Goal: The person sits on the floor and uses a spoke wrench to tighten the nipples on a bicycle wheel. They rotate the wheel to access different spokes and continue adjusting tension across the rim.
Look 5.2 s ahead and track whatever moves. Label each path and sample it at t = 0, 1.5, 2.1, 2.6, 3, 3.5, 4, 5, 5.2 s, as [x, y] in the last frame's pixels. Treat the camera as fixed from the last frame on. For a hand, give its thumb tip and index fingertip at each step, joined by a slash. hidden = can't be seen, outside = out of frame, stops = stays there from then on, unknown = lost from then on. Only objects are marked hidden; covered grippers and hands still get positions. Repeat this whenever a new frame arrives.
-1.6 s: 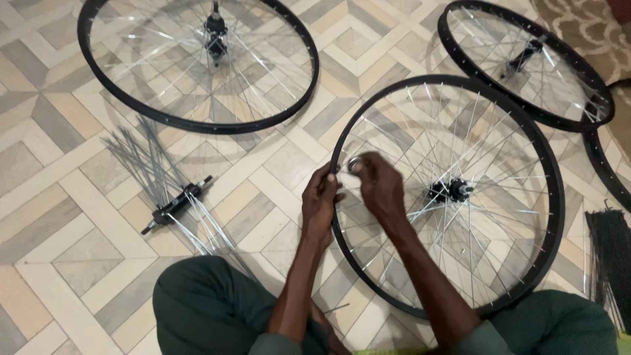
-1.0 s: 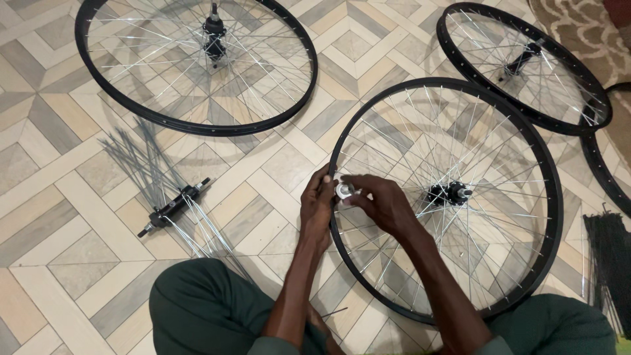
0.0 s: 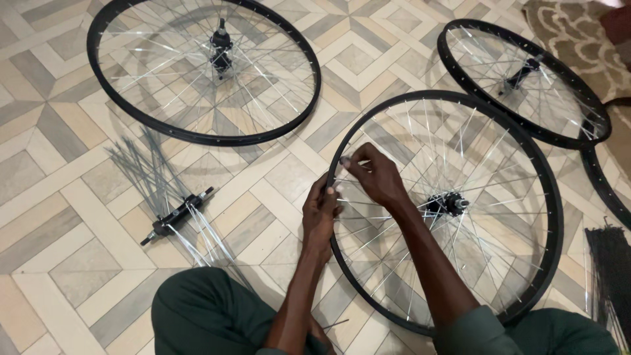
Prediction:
round silver spoke wrench: [346, 162] [353, 166] [349, 165] [346, 183] stops
right hand: [342, 160]/[354, 160] [348, 165]/[353, 164] [345, 174]/[350, 165] [349, 188]/[350, 177] [341, 187]/[347, 180] [339, 190]/[352, 177] [335, 191]/[341, 180] stops

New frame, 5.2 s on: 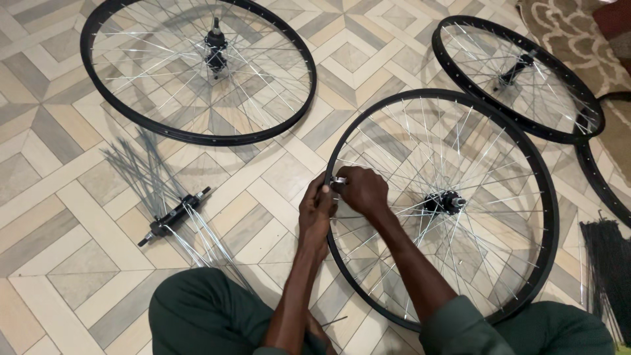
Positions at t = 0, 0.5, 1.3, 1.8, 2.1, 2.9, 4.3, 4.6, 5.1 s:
round silver spoke wrench: [339, 180] [339, 179] [353, 182] [340, 198] [338, 196] [338, 195] [339, 180] [347, 182] [340, 180]
right hand: [336, 187]/[341, 180] [338, 179]/[342, 169] [346, 189]/[357, 180] [338, 204]/[346, 196] [332, 207]/[343, 191] [330, 204]/[343, 193] [335, 189]/[345, 185] [340, 189]/[350, 176] [334, 184]/[346, 182]

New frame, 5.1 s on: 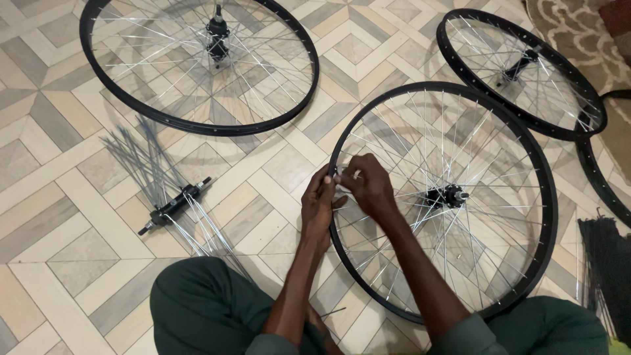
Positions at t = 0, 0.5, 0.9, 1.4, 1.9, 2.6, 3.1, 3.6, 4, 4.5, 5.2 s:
round silver spoke wrench: [343, 174] [351, 187] [341, 190] [341, 192] [341, 190] [342, 190] [341, 192] [342, 188] [350, 159] [352, 161] [356, 177]
right hand: [337, 178]/[349, 176] [348, 197]/[352, 177] [346, 184]/[351, 187] [332, 201]/[343, 194] [337, 190]/[346, 190] [338, 199]/[346, 191] [335, 194]/[337, 186] [332, 192]/[343, 181] [339, 164]/[355, 154] [352, 154]/[361, 161] [348, 187]/[353, 167]

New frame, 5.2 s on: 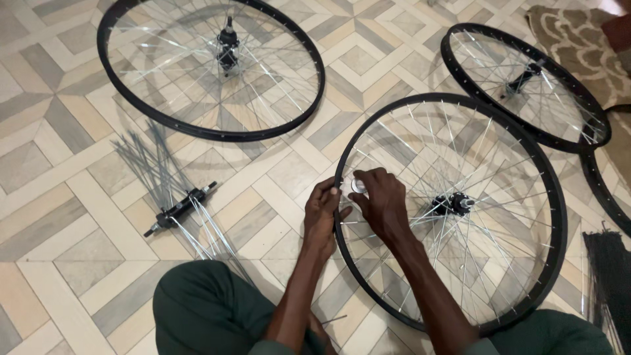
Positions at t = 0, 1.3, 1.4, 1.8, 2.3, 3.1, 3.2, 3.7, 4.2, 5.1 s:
round silver spoke wrench: [358, 184] [346, 181] [346, 181] [344, 184] [342, 180] [347, 199] [343, 203] [343, 187] [345, 179] [343, 178]
right hand: [350, 194]/[356, 174] [337, 190]/[351, 177] [340, 188]/[348, 183] [341, 193]/[348, 186] [341, 179]/[348, 185] [351, 210]/[348, 193] [345, 208]/[337, 193] [338, 184]/[342, 181] [345, 182]/[349, 174] [338, 185]/[348, 173]

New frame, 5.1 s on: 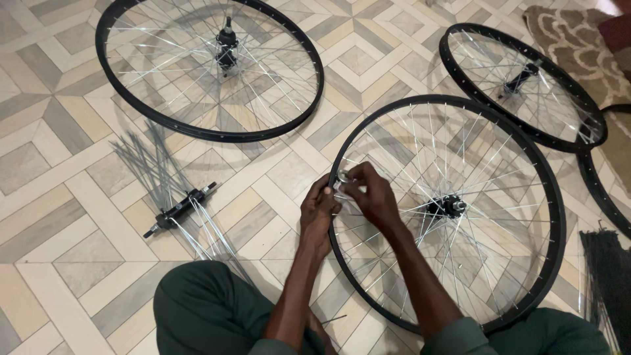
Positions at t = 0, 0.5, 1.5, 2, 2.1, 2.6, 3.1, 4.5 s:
round silver spoke wrench: [343, 177] [345, 177] [344, 179] [344, 176] [344, 177] [342, 177] [344, 178] [343, 194]
left hand: [332, 187]/[334, 176] [331, 190]/[332, 178] [331, 188]/[333, 178] [330, 188]/[334, 177] [330, 190]/[333, 180] [332, 188]/[333, 179] [330, 187]/[333, 177] [327, 185]/[331, 191]
right hand: [338, 184]/[348, 173] [343, 186]/[348, 167] [344, 181]/[347, 178] [340, 181]/[352, 173] [339, 179]/[353, 176] [339, 186]/[349, 182] [341, 180]/[345, 174] [341, 202]/[348, 188]

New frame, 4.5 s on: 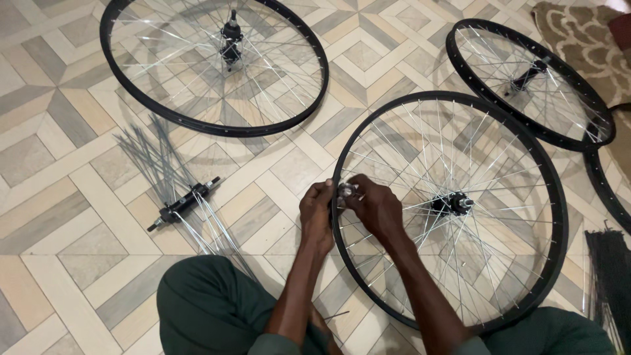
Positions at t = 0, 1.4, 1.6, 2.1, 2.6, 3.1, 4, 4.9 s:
round silver spoke wrench: [346, 190] [345, 188] [347, 190] [347, 186] [351, 161] [352, 181] [345, 178] [345, 179]
left hand: [330, 181]/[333, 188] [332, 183]/[335, 182] [332, 184]/[335, 183] [330, 183]/[335, 177] stops
right hand: [344, 199]/[351, 184] [338, 194]/[347, 189] [342, 195]/[357, 187] [340, 199]/[350, 177] [348, 161]/[360, 164] [351, 190]/[354, 174] [345, 179]/[349, 172] [345, 177]/[355, 182]

